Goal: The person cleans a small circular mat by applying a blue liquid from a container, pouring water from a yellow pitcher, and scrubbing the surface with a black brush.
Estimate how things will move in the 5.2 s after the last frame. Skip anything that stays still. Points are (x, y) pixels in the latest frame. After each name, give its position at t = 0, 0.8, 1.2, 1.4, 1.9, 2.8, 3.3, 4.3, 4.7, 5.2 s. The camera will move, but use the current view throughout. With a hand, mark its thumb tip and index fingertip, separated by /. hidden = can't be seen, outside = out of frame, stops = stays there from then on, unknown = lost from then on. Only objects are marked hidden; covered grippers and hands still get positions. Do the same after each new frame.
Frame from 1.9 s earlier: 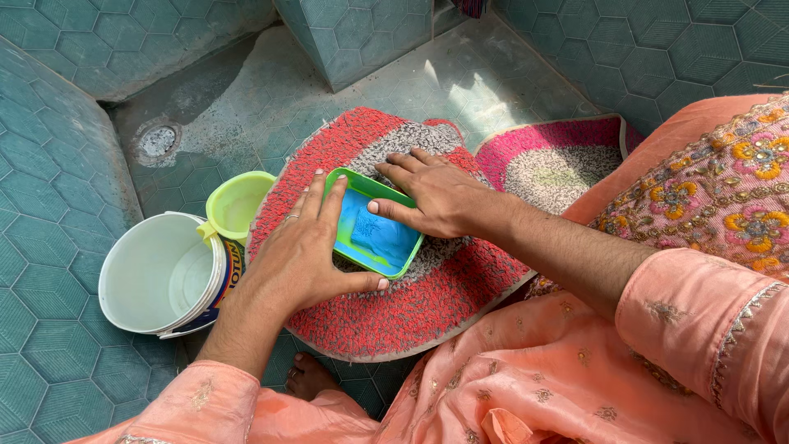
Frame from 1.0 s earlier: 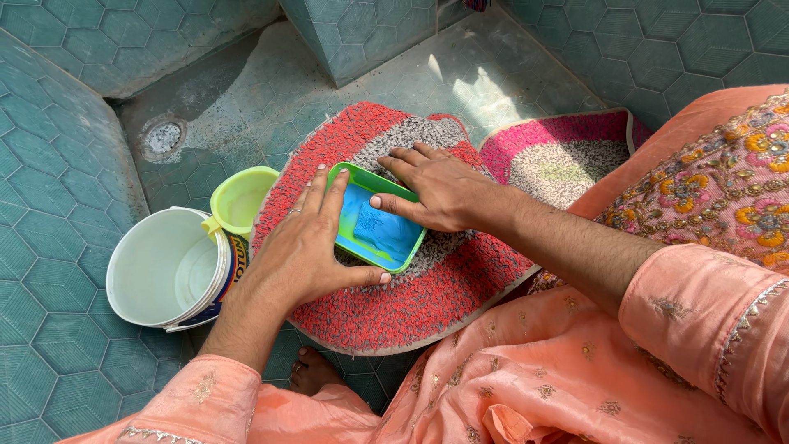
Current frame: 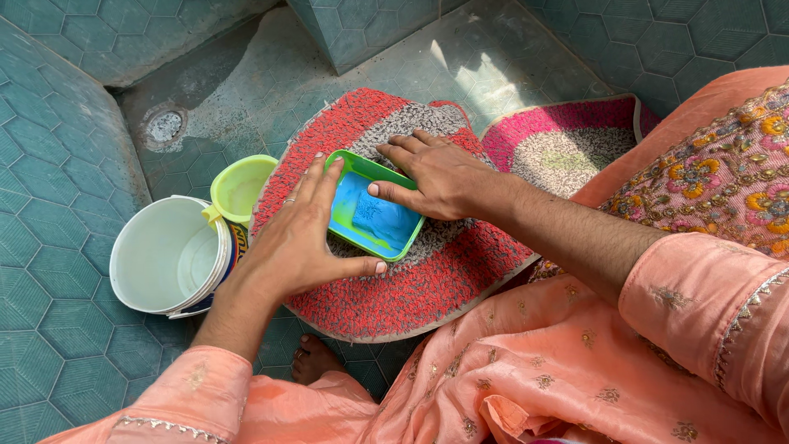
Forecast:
green soap dish with blue soap: (374, 206) (355, 190) (359, 189) (362, 191) (360, 185) (352, 180) stops
yellow plastic pitcher: (244, 190) (239, 180) (233, 176) (216, 162) (137, 222) (179, 211) (150, 237) (150, 237) (150, 237) (168, 232)
green scrub brush with black bristles: hidden hidden hidden hidden hidden hidden (540, 238) (541, 248) (501, 154) (487, 153)
left hand: (378, 274)/(331, 157) (232, 197)/(187, 197) (221, 203)/(196, 200) (189, 185)/(170, 189) (107, 234)/(83, 240) (185, 226)/(146, 225) (154, 180)/(107, 166) (196, 172)/(167, 154) (197, 185)/(163, 171) (183, 240)/(128, 259)
right hand: (374, 193)/(383, 145) (383, 243)/(376, 146) (387, 242)/(380, 156) (385, 241)/(384, 159) (386, 250)/(375, 129) (448, 88)/(475, 57) (560, 239)/(555, 225) (559, 274)/(561, 273) (509, 185)/(510, 163) (415, 137)/(429, 97)

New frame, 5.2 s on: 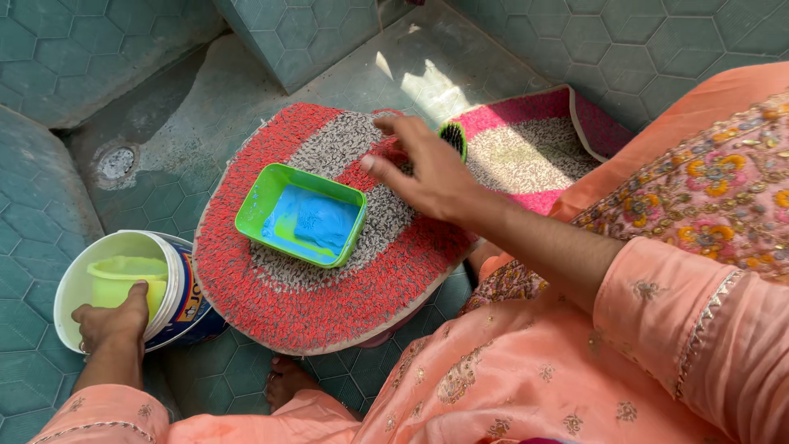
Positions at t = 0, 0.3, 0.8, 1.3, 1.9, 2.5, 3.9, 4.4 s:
green soap dish with blue soap: (301, 216) (309, 220) (405, 88) (520, 193) (509, 195) stops
yellow plastic pitcher: (127, 282) (142, 282) (116, 307) (134, 306) (127, 286) (1, 292) (84, 331) (88, 328)
left hand: (147, 286)/(88, 314) (157, 283)/(104, 298) (158, 293)/(148, 300) (170, 289)/(168, 300) (110, 289)/(100, 302) outside (38, 293)/(29, 313) (46, 293)/(35, 312)
right hand: (369, 163)/(381, 122) (337, 284)/(334, 165) (398, 130)/(459, 57) (497, 201)/(564, 168) (413, 123)/(452, 82) (282, 166)/(289, 157) (250, 299)/(238, 232) (264, 276)/(255, 214)

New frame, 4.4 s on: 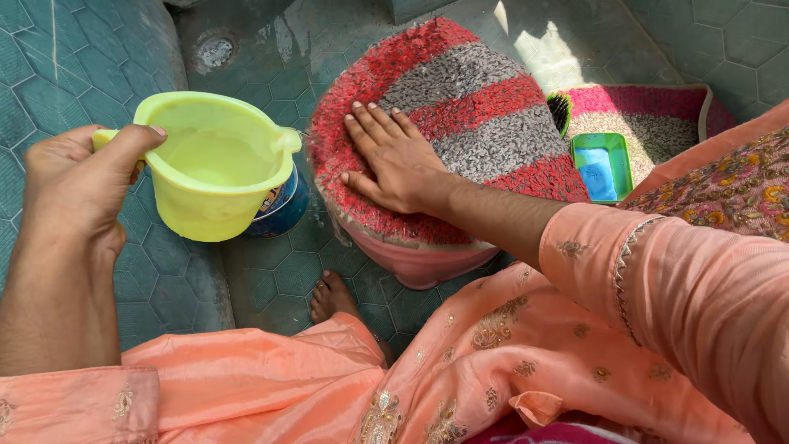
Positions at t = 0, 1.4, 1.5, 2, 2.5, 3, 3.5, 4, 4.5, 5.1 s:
yellow plastic pitcher: (215, 163) (375, 108) (378, 99) (352, 103) (339, 112) (348, 116) (382, 119) (316, 164) (348, 125) (319, 104)
red and grey striped mat: (441, 138) (469, 150) (471, 149) (476, 148) (472, 148) (465, 157) (460, 157) (463, 140) (454, 156) (450, 163)
left hand: (153, 139)/(141, 154) (342, 58)/(332, 76) (341, 50)/(329, 70) (310, 51)/(301, 59) (293, 62)/(284, 78) (309, 65)/(296, 83) (363, 76)/(344, 89) (288, 131)/(268, 135) (338, 95)/(330, 103) (298, 53)/(297, 71)
right hand: (343, 184)/(347, 120) (435, 175)/(471, 103) (423, 192)/(465, 107) (393, 270)/(413, 151) (348, 268)/(346, 188) (413, 161)/(443, 100) (437, 164)/(462, 103) (380, 277)/(357, 220) (429, 173)/(443, 108) (389, 148)/(418, 83)

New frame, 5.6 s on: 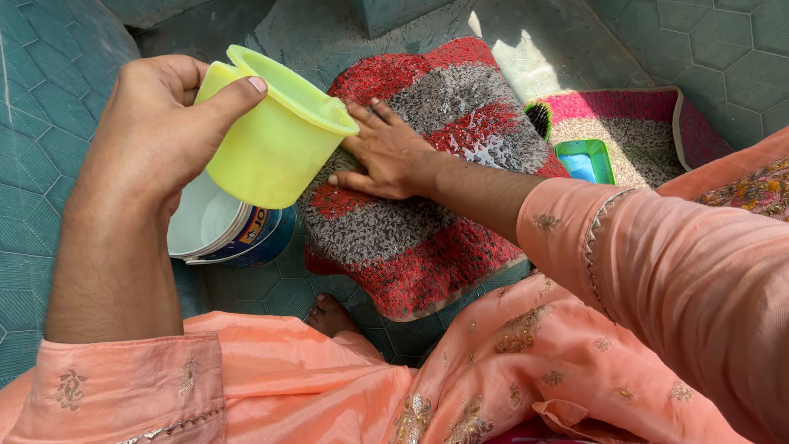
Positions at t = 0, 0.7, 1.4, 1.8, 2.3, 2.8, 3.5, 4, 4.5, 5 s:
yellow plastic pitcher: (274, 130) (296, 122) (292, 127) (304, 103) (294, 84) (324, 64) (342, 61) (394, 83) (420, 105) (381, 131)
red and grey striped mat: (422, 175) (421, 173) (415, 176) (412, 181) (412, 181) (406, 183) (403, 187) (405, 194) (404, 188) (397, 171)
left hand: (257, 86)/(248, 95) (279, 80)/(271, 88) (280, 81)/(267, 88) (285, 75)/(257, 61) (266, 60)/(234, 37) (304, 63)/(275, 33) (324, 62)/(297, 29) (384, 87)/(357, 61) (401, 105)/(381, 69) (350, 120)/(330, 89)
right hand: (329, 183)/(323, 123) (373, 147)/(407, 81) (349, 152)/(363, 90) (345, 145)/(363, 84) (342, 147)/(364, 84) (338, 178)/(345, 112) (367, 120)/(391, 62) (401, 162)/(410, 119) (439, 162)/(442, 117) (428, 123)/(433, 71)

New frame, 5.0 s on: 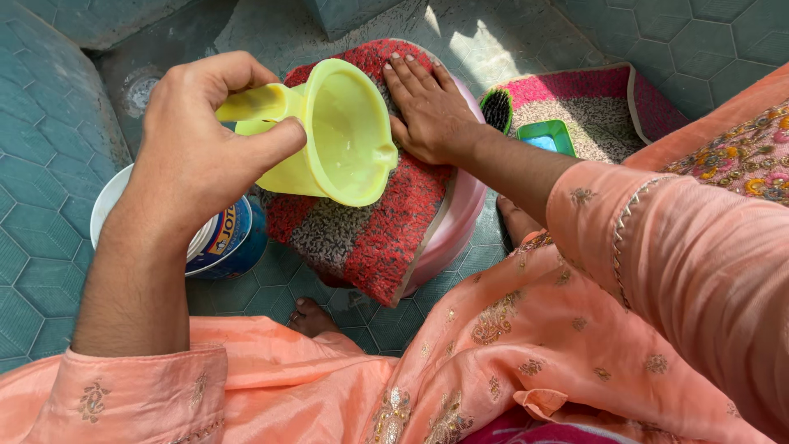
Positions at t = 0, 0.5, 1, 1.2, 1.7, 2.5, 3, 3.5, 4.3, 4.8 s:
yellow plastic pitcher: (328, 133) (345, 163) (337, 158) (333, 182) (322, 225) (295, 272) (278, 250) (220, 171) (153, 217) (128, 209)
left hand: (292, 124)/(270, 93) (317, 145)/(295, 99) (313, 156)/(286, 111) (310, 182)/(291, 135) (297, 235)/(280, 190) (283, 292)/(261, 251) (257, 248)/(229, 229) (176, 151)/(161, 153) (146, 207)/(110, 205) (88, 175)/(56, 190)
right hand: (388, 119)/(390, 66) (387, 204)/(380, 144) (398, 183)/(401, 126) (400, 181)/(404, 124) (399, 179)/(405, 123) (397, 181)/(404, 126) (351, 232)/(348, 168) (334, 235)/(326, 163) (327, 239)/(322, 163) (325, 232)/(322, 155)

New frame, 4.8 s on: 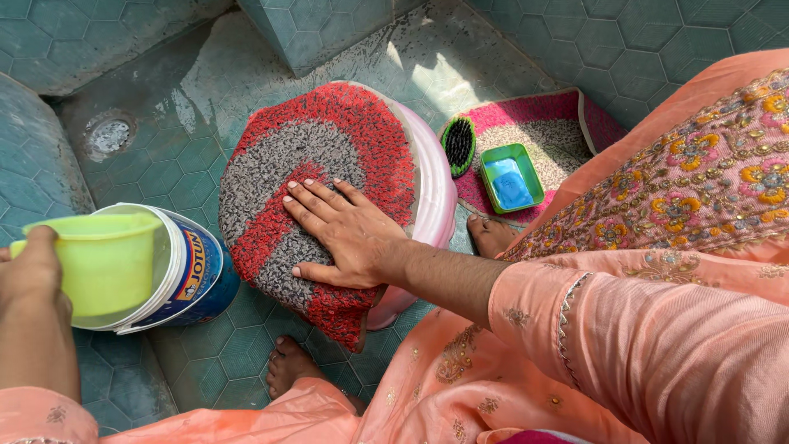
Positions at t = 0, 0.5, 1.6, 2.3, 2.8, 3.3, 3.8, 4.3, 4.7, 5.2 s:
green soap dish with blue soap: (510, 179) (510, 179) (510, 179) (510, 179) (510, 179) (510, 179) (510, 179) (510, 179) (510, 179) (494, 184)
yellow plastic pitcher: (99, 261) (173, 164) (257, 87) (251, 89) (280, 71) (336, 105) (321, 129) (63, 188) (92, 251) (117, 260)
left hand: (54, 231)/(21, 249) (75, 142)/(74, 142) (244, 43)/(200, 32) (235, 48)/(197, 33) (253, 30)/(222, 12) (332, 80)/(303, 47) (325, 117)/(303, 72) (45, 172)/(39, 181) (46, 263)/(44, 268) (129, 268)/(100, 272)
right hand: (296, 273)/(289, 196) (314, 221)/(334, 156) (354, 211)/(373, 145) (354, 211)/(372, 146) (356, 211)/(374, 147) (362, 212)/(383, 145) (412, 172)/(409, 138) (407, 169)/(407, 135) (406, 169)/(405, 134) (495, 134)/(509, 120)

